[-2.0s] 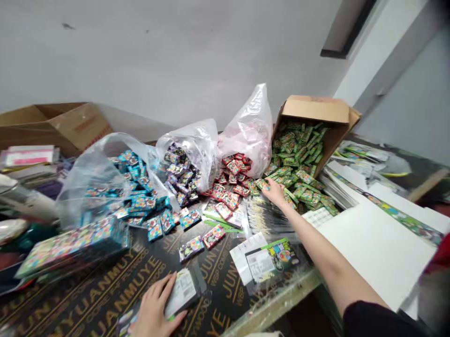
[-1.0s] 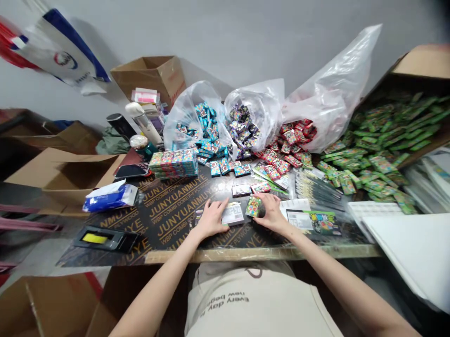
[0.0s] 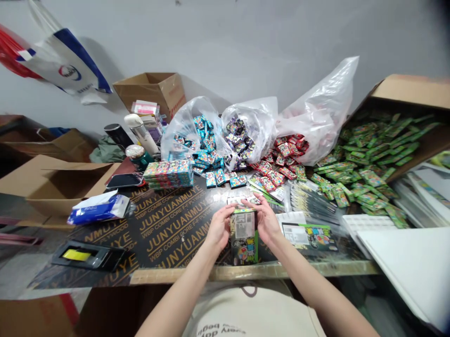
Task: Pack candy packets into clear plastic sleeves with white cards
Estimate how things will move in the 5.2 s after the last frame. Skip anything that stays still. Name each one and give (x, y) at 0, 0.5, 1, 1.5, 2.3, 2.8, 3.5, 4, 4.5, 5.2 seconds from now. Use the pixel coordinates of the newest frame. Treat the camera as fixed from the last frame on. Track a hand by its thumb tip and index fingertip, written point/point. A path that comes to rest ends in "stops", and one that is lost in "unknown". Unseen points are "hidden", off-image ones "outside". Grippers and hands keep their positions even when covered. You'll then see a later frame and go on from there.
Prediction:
clear sleeve with printed card: (244, 236) (248, 236) (251, 237) (250, 235) (250, 238) (223, 234) (226, 232) (224, 241) (224, 240) (167, 198)
thin pen refill: hidden hidden hidden (281, 207) (244, 210) hidden hidden hidden hidden hidden
thin green pen: hidden hidden hidden hidden hidden hidden (266, 196) (223, 212) (224, 207) hidden
left hand: (236, 208)/(238, 205) (244, 210)/(242, 207) (247, 216)/(253, 215) (245, 215)/(251, 215) (249, 217)/(244, 219) (222, 228)/(228, 207) (226, 211)/(228, 204) (222, 219)/(223, 217) (227, 221)/(221, 214) (190, 206)/(189, 193)
right hand: (254, 206)/(253, 194) (255, 207)/(252, 204) (279, 207)/(274, 199) (285, 215)/(283, 218) (245, 214)/(250, 214) (272, 210)/(272, 208) (277, 212)/(276, 214) (222, 211)/(226, 212) (218, 214)/(222, 207) (274, 196)/(274, 189)

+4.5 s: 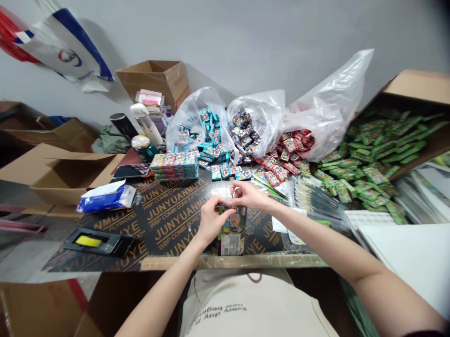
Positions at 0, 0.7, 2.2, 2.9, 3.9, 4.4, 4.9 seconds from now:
clear sleeve with printed card: (233, 230) (174, 189) stops
clear sleeve with printed card: (306, 232) (306, 232) (257, 206) (239, 234) (248, 225) (247, 230) (247, 231)
left hand: (236, 212)/(230, 206) (197, 198)/(196, 186) (239, 248)/(240, 216) (235, 213)/(242, 211) (240, 199)/(249, 200) (251, 210)/(251, 208) (249, 212)/(251, 214)
right hand: (228, 205)/(231, 199) (279, 190)/(279, 183) (243, 226)/(243, 220) (243, 201)/(242, 188) (266, 194)/(254, 196) (264, 205)/(259, 202) (263, 208)/(258, 208)

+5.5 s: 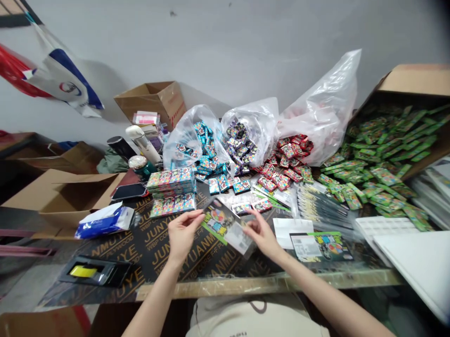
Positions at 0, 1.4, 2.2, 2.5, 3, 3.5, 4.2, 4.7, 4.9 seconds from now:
clear sleeve with printed card: (228, 227) (227, 232) (213, 242) (209, 246) (207, 246) (218, 241) (211, 240) (211, 242) (213, 239)
blue candy packet: (241, 186) (251, 228) hidden hidden hidden hidden hidden hidden hidden
purple candy packet: (242, 209) (242, 209) (238, 222) (242, 234) (237, 242) (244, 236) hidden hidden hidden
red candy packet: (262, 205) (262, 205) (262, 205) (262, 205) (262, 205) (262, 205) (249, 208) (244, 236) (247, 227)
left hand: (203, 218)/(201, 214) (230, 248)/(230, 215) (229, 227)/(227, 219) (239, 229)/(238, 229) (237, 228)/(229, 212) (226, 255)/(223, 217) (238, 225)/(232, 213) (238, 235)/(227, 207) (228, 253)/(227, 215)
right hand: (245, 229)/(245, 210) (255, 241)/(247, 212) (245, 224)/(235, 205) (249, 234)/(241, 206) (244, 252)/(233, 218) (247, 252)/(242, 218) (253, 218)/(252, 198) (251, 249)/(241, 217) (252, 241)/(246, 213)

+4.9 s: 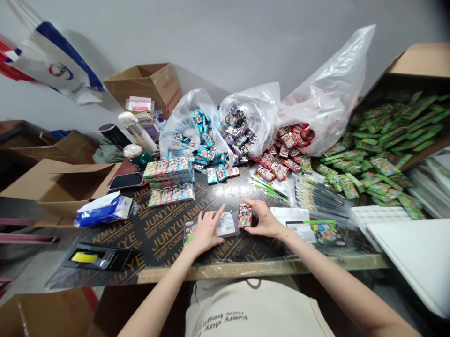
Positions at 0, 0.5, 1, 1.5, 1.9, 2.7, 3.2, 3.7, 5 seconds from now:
clear sleeve with printed card: (210, 227) (220, 221) (220, 224) (216, 229) (223, 229) (221, 227) (225, 216) (241, 237) (246, 238)
green candy packet: hidden hidden (356, 184) (245, 208) (245, 216) (253, 217) (234, 198) hidden hidden
left hand: (225, 240)/(224, 205) (230, 230)/(223, 197) (230, 229)/(230, 205) (247, 206)/(248, 212) (242, 210)/(250, 215) (230, 244)/(230, 210) (235, 228)/(221, 197) (230, 209)/(234, 207) (237, 216)/(248, 213)
right hand: (248, 229)/(243, 202) (247, 221)/(250, 194) (351, 182)/(376, 179) (247, 231)/(254, 197) (250, 243)/(259, 193) (255, 231)/(252, 204) (245, 219)/(254, 187) (249, 204)/(252, 191) (294, 204)/(293, 204)

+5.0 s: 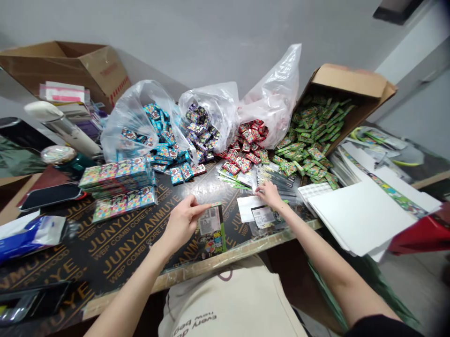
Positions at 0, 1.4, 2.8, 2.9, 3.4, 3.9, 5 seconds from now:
clear sleeve with printed card: (212, 230) (210, 232) (200, 232) (201, 233) (203, 235) (203, 235) (119, 205)
thin pen refill: (259, 188) (203, 203) hidden hidden hidden hidden hidden
thin green pen: hidden hidden (234, 185) (237, 189) (195, 204) (199, 206) hidden
left hand: (201, 211)/(213, 206) (206, 211)/(208, 206) (194, 212)/(195, 206) (193, 212)/(194, 208) (195, 216)/(197, 212) (202, 214)/(197, 211) (144, 205)/(141, 196)
right hand: (255, 192)/(255, 192) (204, 205)/(205, 206) (243, 203)/(241, 205) (243, 199)/(243, 201) (198, 208)/(202, 207) (196, 210)/(201, 208) (265, 175)/(264, 178)

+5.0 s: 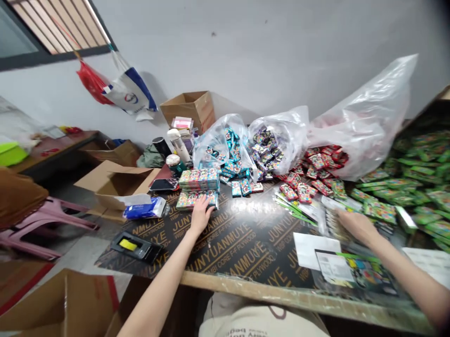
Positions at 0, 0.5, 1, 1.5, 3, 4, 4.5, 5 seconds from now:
clear sleeve with printed card: (353, 271) (254, 234) (258, 248) (259, 241) (259, 267) hidden hidden hidden
left hand: (214, 206)/(213, 198) (249, 222)/(266, 228) (268, 253)/(271, 229) (256, 231)/(258, 239) (272, 246)/(272, 236) unknown
right hand: (342, 211)/(339, 214) (272, 243)/(260, 229) (268, 248)/(264, 228) (265, 226)/(260, 220) (285, 240)/(281, 231) unknown

